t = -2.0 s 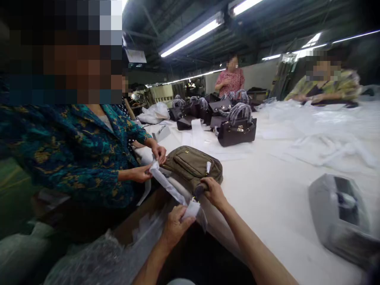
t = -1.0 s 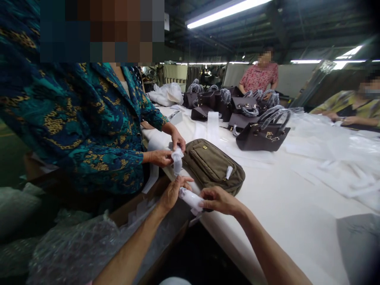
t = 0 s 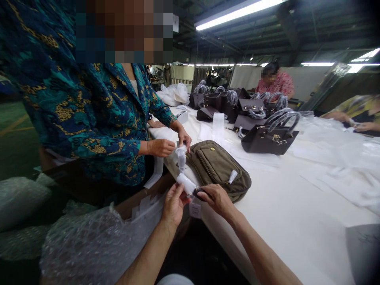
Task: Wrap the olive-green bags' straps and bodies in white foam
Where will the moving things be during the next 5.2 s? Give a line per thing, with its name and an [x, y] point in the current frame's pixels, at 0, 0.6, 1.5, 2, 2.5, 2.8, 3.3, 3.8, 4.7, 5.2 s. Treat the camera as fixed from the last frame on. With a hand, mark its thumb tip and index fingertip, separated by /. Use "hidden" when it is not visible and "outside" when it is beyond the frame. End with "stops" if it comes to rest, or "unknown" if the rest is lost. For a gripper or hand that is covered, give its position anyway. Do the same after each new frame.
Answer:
white foam strip: [186, 184] [183, 190] [186, 188] [190, 184] [191, 178] [191, 183] [190, 181] [189, 183] [187, 184] [185, 179]
left hand: [185, 185]/[185, 183] [182, 193]/[183, 180] [185, 194]/[185, 190] [186, 184]/[188, 183] unknown
right hand: [200, 195]/[198, 195] [186, 195]/[182, 192] [186, 197]/[186, 194] [189, 186]/[185, 187] [191, 187]/[188, 180] [192, 187]/[188, 184] [193, 189]/[189, 183] [190, 189]/[187, 187] [187, 187]/[185, 193] [187, 188]/[184, 184]

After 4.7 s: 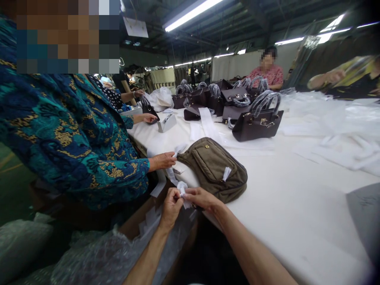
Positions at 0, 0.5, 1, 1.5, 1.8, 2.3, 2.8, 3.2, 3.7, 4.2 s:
olive-green shoulder bag: [214, 169] [216, 169] [217, 169] [216, 170] [216, 170] [217, 168] [212, 170] [215, 168] [222, 167] [220, 167]
short white foam piece: hidden hidden hidden hidden hidden [196, 184] [248, 175] [216, 222] [229, 204] [212, 203]
left hand: [182, 198]/[178, 199] [180, 195]/[182, 197] [183, 196]/[181, 200] [184, 197]/[183, 200] [184, 200]/[182, 201] [178, 193]/[177, 188] [180, 186]/[191, 187] [183, 191]/[189, 187] [197, 203]/[196, 195] [206, 209]/[200, 194]
right hand: [184, 195]/[184, 201] [185, 195]/[181, 192] [184, 197]/[183, 202] [185, 197]/[181, 197] [185, 195]/[182, 197] [200, 176]/[189, 185] [247, 174]/[247, 172] [216, 212]/[210, 211] [231, 197]/[229, 195] [199, 208]/[201, 220]

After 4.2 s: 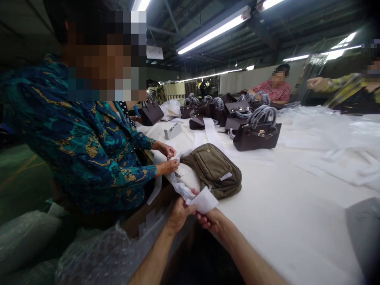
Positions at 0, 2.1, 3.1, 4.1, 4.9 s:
olive-green shoulder bag: [213, 170] [203, 168] [205, 169] [202, 166] [206, 165]
white foam strip: [183, 191] [172, 191] [172, 187] [174, 190] [176, 193]
short white foam piece: [203, 201] [182, 194] [184, 194] [187, 198] [188, 198]
left hand: [197, 205]/[194, 193] [181, 192]/[179, 189] [182, 191]/[182, 189] [186, 191]/[189, 191] [187, 198]/[189, 195]

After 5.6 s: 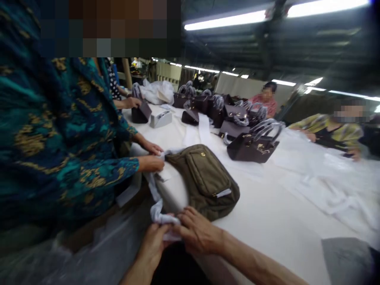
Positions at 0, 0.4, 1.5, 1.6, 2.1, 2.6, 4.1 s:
white foam strip: [157, 213] [158, 217] [159, 210] [159, 210] [159, 208] [158, 206] [170, 190]
short white foam piece: [171, 226] [172, 231] [174, 220] [174, 220] [176, 214] [170, 216] [180, 203]
left hand: [175, 220]/[174, 216] [175, 228]/[175, 223] [173, 218]/[173, 213] [172, 218]/[173, 213] [174, 218]/[175, 211] [170, 219]/[165, 207] [179, 206]/[183, 198]
right hand: [179, 251]/[171, 232] [174, 244]/[175, 236] [178, 214]/[180, 213] [176, 217]/[177, 210] [177, 207]/[177, 210] [174, 208]/[175, 215] [182, 211]/[180, 209]

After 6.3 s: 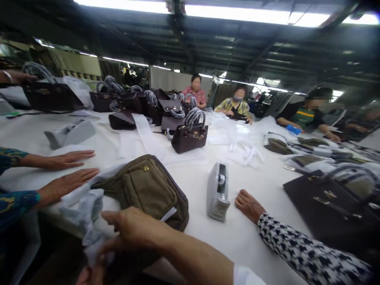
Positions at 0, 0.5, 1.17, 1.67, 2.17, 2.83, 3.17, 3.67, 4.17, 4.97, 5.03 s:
white foam strip: [85, 218] [89, 214] [92, 212] [94, 224] [102, 220] [103, 223] [94, 227] [88, 233] [93, 217] [99, 218] [99, 218]
short white foam piece: [97, 252] [98, 247] [99, 245] [98, 254] [93, 258] [97, 255] [97, 256] [95, 257] [93, 242] [95, 251] [96, 250]
piece of clear tape: hidden hidden [217, 210] [92, 274] [90, 263] [100, 253] hidden hidden hidden hidden hidden
right hand: [100, 248]/[102, 233] [225, 188]/[226, 189] [219, 217]/[224, 224] [93, 275]/[112, 271] [98, 253]/[107, 254] [113, 242]/[107, 237] [100, 248]/[108, 236] [95, 247]/[106, 250] [75, 254]/[90, 244] [82, 251]/[92, 247] [82, 250]/[93, 247]

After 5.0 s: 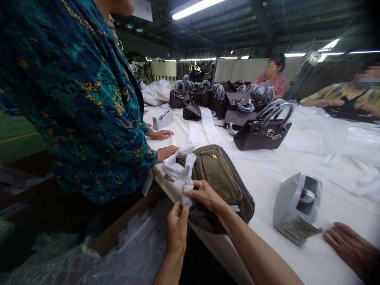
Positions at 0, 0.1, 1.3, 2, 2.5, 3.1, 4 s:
white foam strip: [188, 177] [187, 177] hidden [197, 177] [199, 177] [194, 176] [193, 174]
short white foam piece: [187, 196] [187, 196] hidden [197, 196] [198, 194] [194, 193] [194, 189]
piece of clear tape: hidden hidden [316, 226] [199, 209] [195, 204] [200, 201] [191, 197]
right hand: [185, 192]/[186, 193] [185, 191]/[186, 193] [313, 228]/[314, 233] [201, 209]/[206, 217] [197, 201]/[204, 207] [210, 201]/[204, 194] [194, 195]/[197, 202]

